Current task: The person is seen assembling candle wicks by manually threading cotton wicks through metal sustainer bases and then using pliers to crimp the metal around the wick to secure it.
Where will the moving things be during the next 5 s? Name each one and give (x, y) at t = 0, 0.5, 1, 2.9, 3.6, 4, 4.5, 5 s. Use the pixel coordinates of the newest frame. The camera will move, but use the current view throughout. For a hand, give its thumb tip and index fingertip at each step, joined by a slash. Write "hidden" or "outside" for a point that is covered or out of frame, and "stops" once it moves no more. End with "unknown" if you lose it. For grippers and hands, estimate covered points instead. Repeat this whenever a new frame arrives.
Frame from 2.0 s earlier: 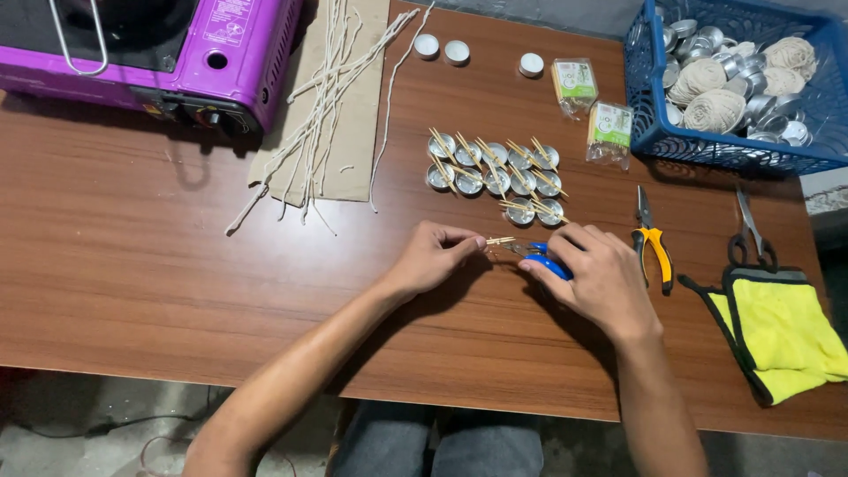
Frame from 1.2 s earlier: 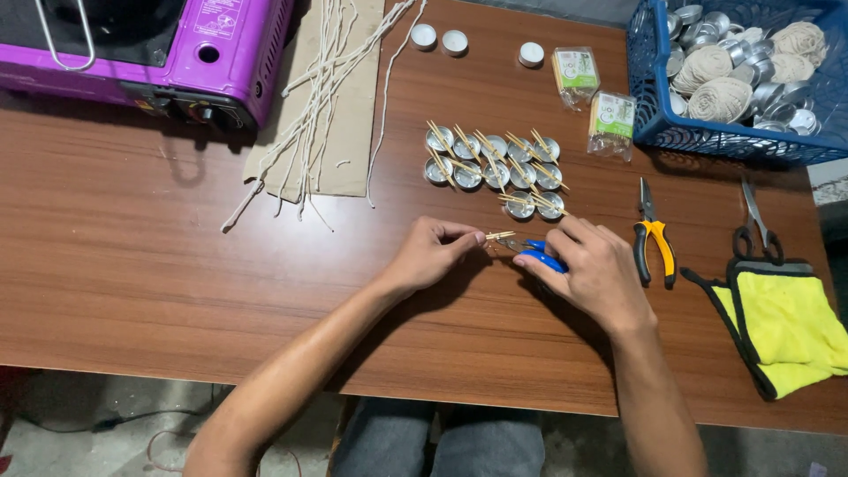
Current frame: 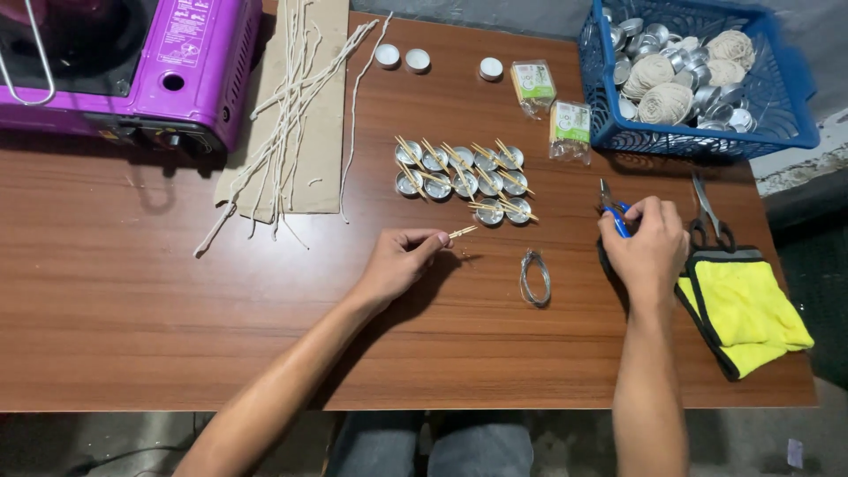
pair of wooden toothpicks bound with wire: (461, 233) (461, 233) (458, 233) (460, 238) (465, 247) (465, 251) stops
coil of silver wire: (535, 278) (535, 278) (602, 250) (677, 211) stops
left hand: (444, 237)/(453, 241) (444, 237)/(452, 240) (440, 237)/(449, 237) (440, 244)/(446, 243) (453, 246)/(465, 247) (456, 250)/(467, 251) (452, 250)/(464, 252) (453, 258)/(462, 266)
right hand: (609, 217)/(633, 222) (585, 216)/(609, 212) (586, 254)/(610, 246) outside (477, 247)/(470, 241) (471, 255)/(464, 246) (467, 255)/(463, 249) (475, 258)/(468, 249)

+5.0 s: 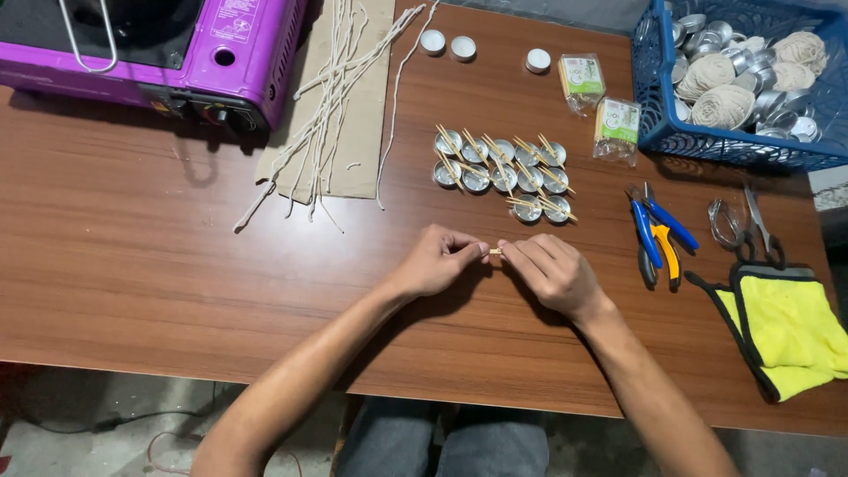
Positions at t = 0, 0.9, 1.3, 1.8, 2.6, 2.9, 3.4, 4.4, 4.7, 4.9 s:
pair of wooden toothpicks bound with wire: (496, 250) (497, 255) (499, 256) (500, 253) (509, 257) (506, 245) (497, 238) stops
blue-handled wire cutters: (651, 216) (651, 216) (651, 216) (651, 216) (651, 216) (651, 216) (651, 216) (701, 249) (680, 229) (680, 229)
yellow and black needle-nose pliers: (659, 233) (659, 233) (659, 233) (659, 233) (659, 233) (659, 233) (654, 233) (735, 253) (738, 231) (730, 221)
left hand: (486, 253)/(494, 263) (488, 255)/(498, 264) (488, 257)/(499, 263) (494, 251)/(503, 249) (495, 256)/(481, 274) (485, 242)/(472, 264) (476, 235)/(466, 260) (476, 232)/(460, 259) stops
right hand: (508, 255)/(501, 246) (504, 260)/(506, 253) (505, 262)/(509, 255) (506, 254)/(505, 250) (515, 264)/(511, 257) (598, 219)/(602, 215) (634, 259)/(661, 260) (714, 259)/(772, 254) (719, 261)/(785, 213) (713, 255)/(780, 203)

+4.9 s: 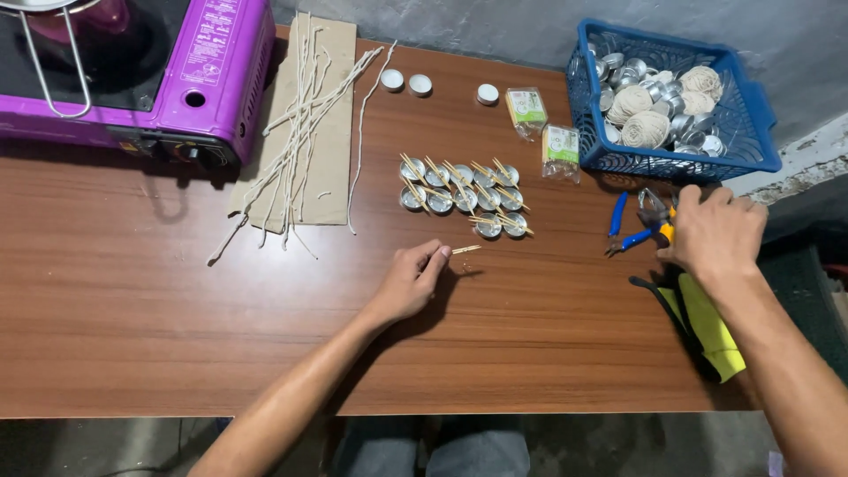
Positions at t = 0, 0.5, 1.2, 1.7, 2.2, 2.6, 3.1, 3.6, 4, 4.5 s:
yellow and black needle-nose pliers: (666, 225) (680, 257) (547, 302) (524, 307) (494, 303) (490, 300) (488, 297) (486, 293) (485, 295) (534, 288)
right hand: (657, 256)/(704, 208) (654, 270)/(700, 254) (536, 321)/(516, 294) (517, 323)/(492, 333) (496, 323)/(475, 307) (490, 321)/(473, 318) (489, 320)/(474, 308) (480, 308)/(474, 321) (487, 320)/(477, 292) (542, 309)/(513, 273)

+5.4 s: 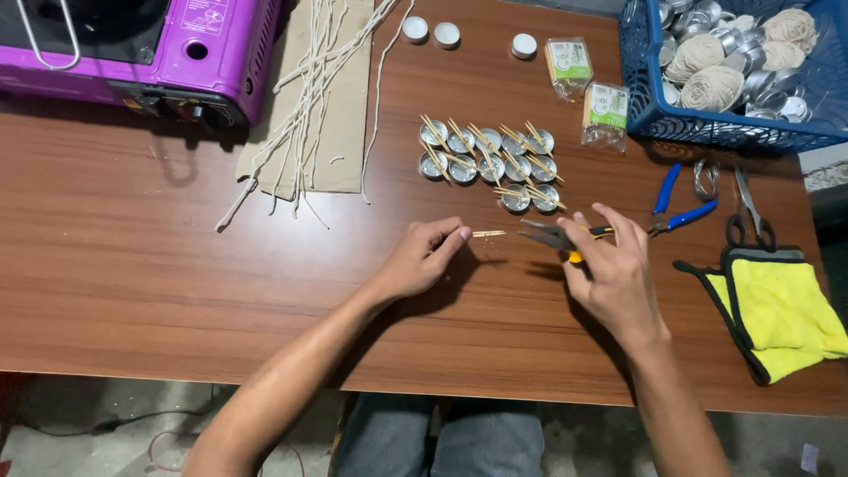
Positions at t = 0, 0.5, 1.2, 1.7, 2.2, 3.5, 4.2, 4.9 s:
pair of wooden toothpicks bound with wire: (488, 235) (493, 245) (496, 251) (496, 252) stops
yellow and black needle-nose pliers: (574, 244) (563, 256) (556, 257) (556, 259) (556, 259) (559, 264) stops
left hand: (463, 230)/(454, 255) (476, 242)/(462, 260) (479, 246)/(465, 265) stops
right hand: (571, 253)/(562, 223) (564, 265)/(545, 238) (557, 268)/(537, 240) (558, 269)/(538, 241) (561, 268)/(537, 243) (558, 266)/(570, 230) (546, 266)/(565, 251) (549, 262)/(567, 252)

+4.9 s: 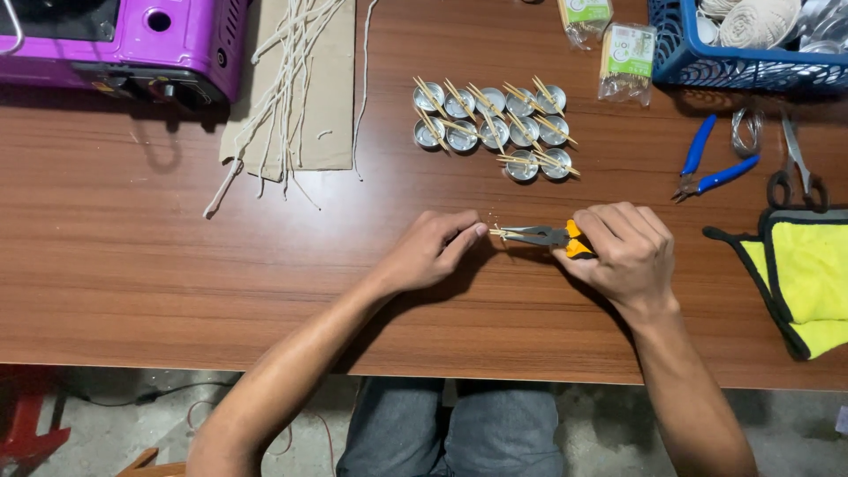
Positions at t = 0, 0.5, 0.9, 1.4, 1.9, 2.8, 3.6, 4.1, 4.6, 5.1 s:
pair of wooden toothpicks bound with wire: (502, 233) (502, 231) (505, 236) (502, 231) (490, 208) (498, 217) stops
yellow and black needle-nose pliers: (571, 238) (572, 236) (576, 238) (578, 231) (579, 240) (515, 255) (515, 256) (512, 252) stops
left hand: (483, 227)/(467, 249) (478, 223)/(465, 250) (482, 230)/(466, 252) (479, 227)/(465, 250) (465, 211)/(460, 240) (477, 220)/(464, 246) stops
right hand: (558, 237)/(578, 225) (569, 235)/(594, 229) (570, 236)/(594, 247) (566, 234)/(590, 244) (561, 254)/(546, 276) (527, 259)/(500, 284) (522, 258)/(515, 301) (518, 251)/(503, 284) (522, 256)/(517, 291) (519, 252)/(504, 286)

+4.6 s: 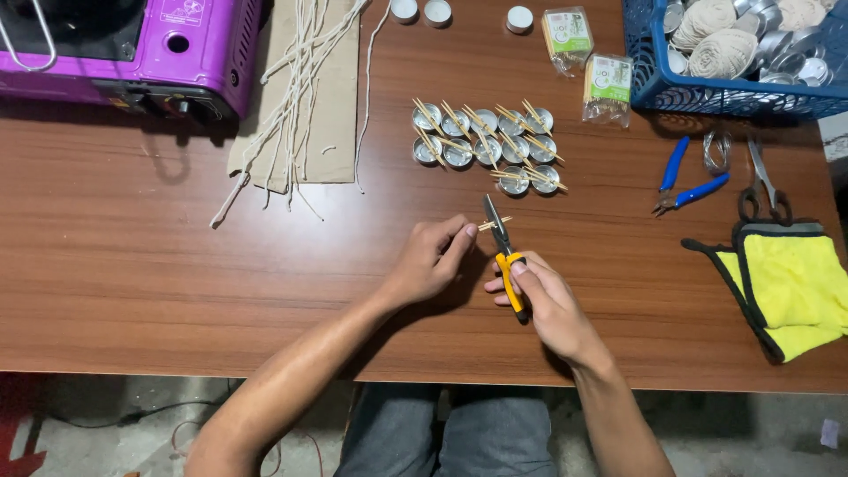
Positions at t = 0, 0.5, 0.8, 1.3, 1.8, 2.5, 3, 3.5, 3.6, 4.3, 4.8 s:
pair of wooden toothpicks bound with wire: (493, 224) (495, 227) (493, 224) (489, 222) (487, 220) (488, 217) (484, 214) (485, 217) (486, 216) (484, 211) (472, 203)
yellow and black needle-nose pliers: (509, 260) (507, 257) (505, 256) (518, 248) (644, 198) (647, 167) (656, 167) stops
empty aluminium tealight cup: hidden hidden hidden hidden hidden hidden hidden hidden hidden (823, 50) (556, 221)
left hand: (475, 226)/(462, 253) (477, 230)/(463, 256) (475, 227)/(463, 253) (471, 224)/(462, 251) (464, 218)/(455, 247) (463, 218)/(456, 248) (462, 216)/(455, 248) (464, 219)/(444, 247) (464, 218)/(444, 247) (464, 213)/(449, 244) (449, 205)/(446, 237)
right hand: (518, 264)/(513, 297) (515, 260)/(501, 293) (514, 258)/(493, 289) (527, 254)/(524, 291) (638, 205)/(642, 225) (627, 177)/(656, 175) (713, 125)/(722, 136) (795, 54)/(788, 44) (790, 56)/(790, 38) (814, 35)/(825, 42) (546, 233)/(564, 202)

